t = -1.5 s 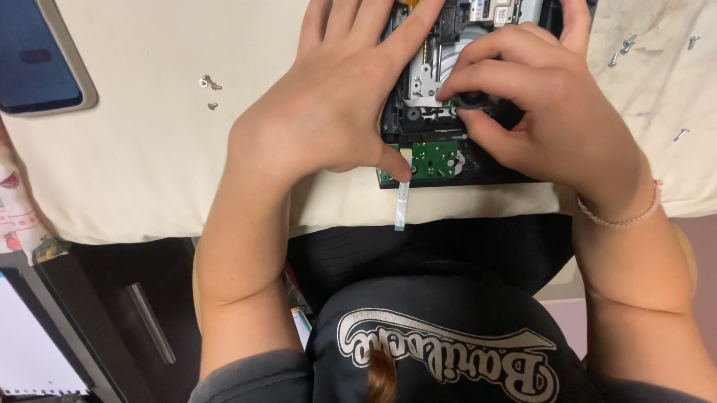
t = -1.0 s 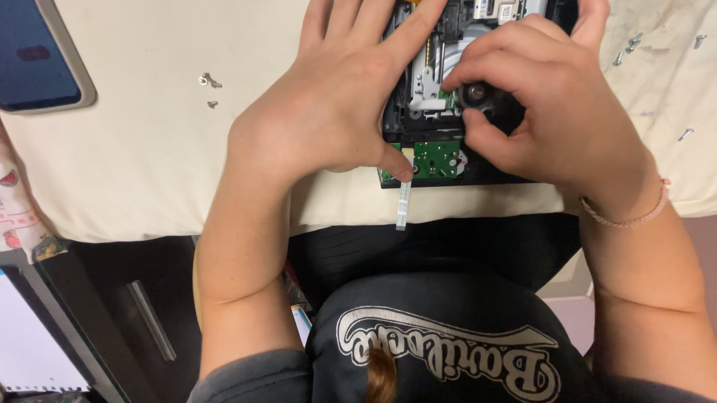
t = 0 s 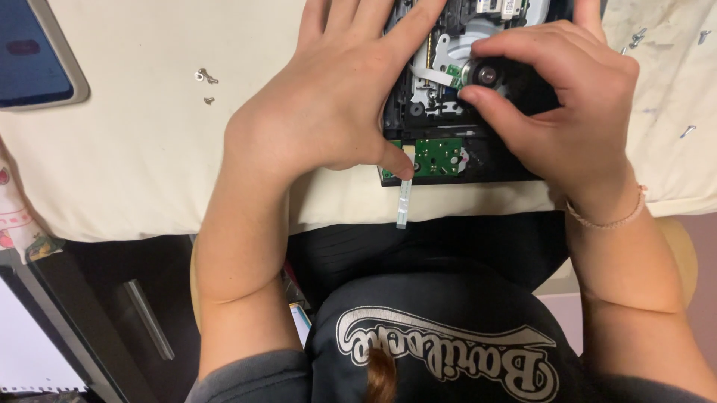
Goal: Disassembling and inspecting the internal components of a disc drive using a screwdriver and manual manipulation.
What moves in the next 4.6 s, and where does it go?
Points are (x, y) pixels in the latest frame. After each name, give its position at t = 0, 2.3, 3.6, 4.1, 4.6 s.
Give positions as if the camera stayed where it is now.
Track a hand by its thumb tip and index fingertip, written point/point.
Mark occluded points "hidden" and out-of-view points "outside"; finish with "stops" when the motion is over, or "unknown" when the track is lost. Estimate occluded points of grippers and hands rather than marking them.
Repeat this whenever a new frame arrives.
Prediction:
left hand: (412, 185)/outside (413, 183)/outside (491, 113)/outside (506, 105)/(472, 84) (505, 83)/(485, 94)
right hand: (459, 76)/(483, 50) outside/(716, 53) (560, 81)/(568, 61) (539, 119)/(509, 114) (532, 109)/(508, 94)

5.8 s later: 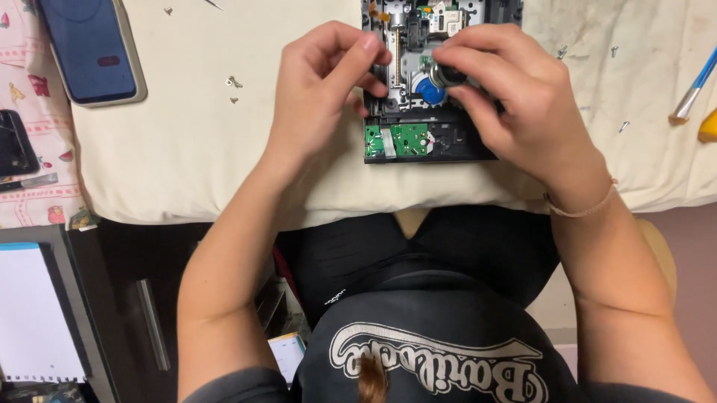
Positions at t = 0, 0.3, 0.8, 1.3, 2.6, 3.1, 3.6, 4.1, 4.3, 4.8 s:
spindle motor with metal bracket and ribbon cable: (446, 74) (428, 93) (425, 97) (422, 104) (427, 101) (432, 94) (441, 97) (443, 83) (442, 86) (439, 87)
left hand: (375, 40)/(382, 53) (368, 73)/(370, 64) (370, 90)/(376, 85) (366, 96)/(383, 89) (429, 108)/(435, 76) (431, 85)/(442, 68) (435, 88)/(452, 73) (430, 92)/(448, 62) (366, 23)/outside (413, 141)/(390, 45)
right hand: (454, 78)/(441, 52) (437, 94)/(419, 79) (432, 101)/(414, 87) (445, 99)/(412, 94) (489, 96)/(496, 95) (497, 83)/(501, 88) (487, 77)/(492, 69) (494, 69)/(493, 59) (462, 84)/(465, 55) (440, 95)/(438, 77)

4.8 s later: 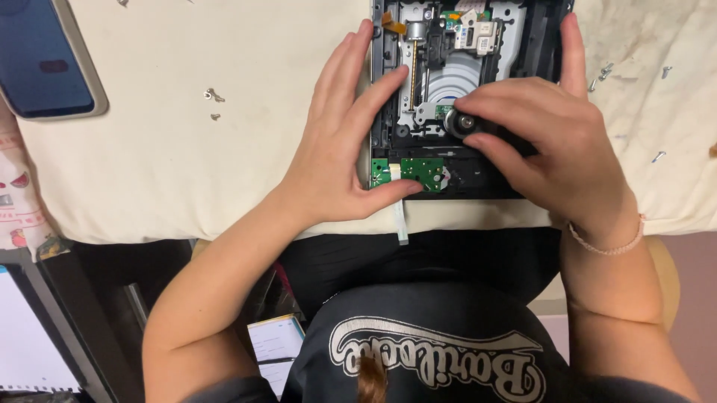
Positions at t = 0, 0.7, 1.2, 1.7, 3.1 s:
spindle motor with metal bracket and ribbon cable: (463, 121) (460, 127) (661, 25) (651, 58) (539, 98)
left hand: (428, 180)/(407, 69) (427, 178)/(417, 92) (422, 188)/(404, 73) (420, 199)/(406, 73) (389, 203)/(388, 72)
right hand: (464, 130)/(462, 107) (460, 134)/(459, 115) (665, 52)/outside (641, 63)/(694, 31) (513, 84)/(561, 100)

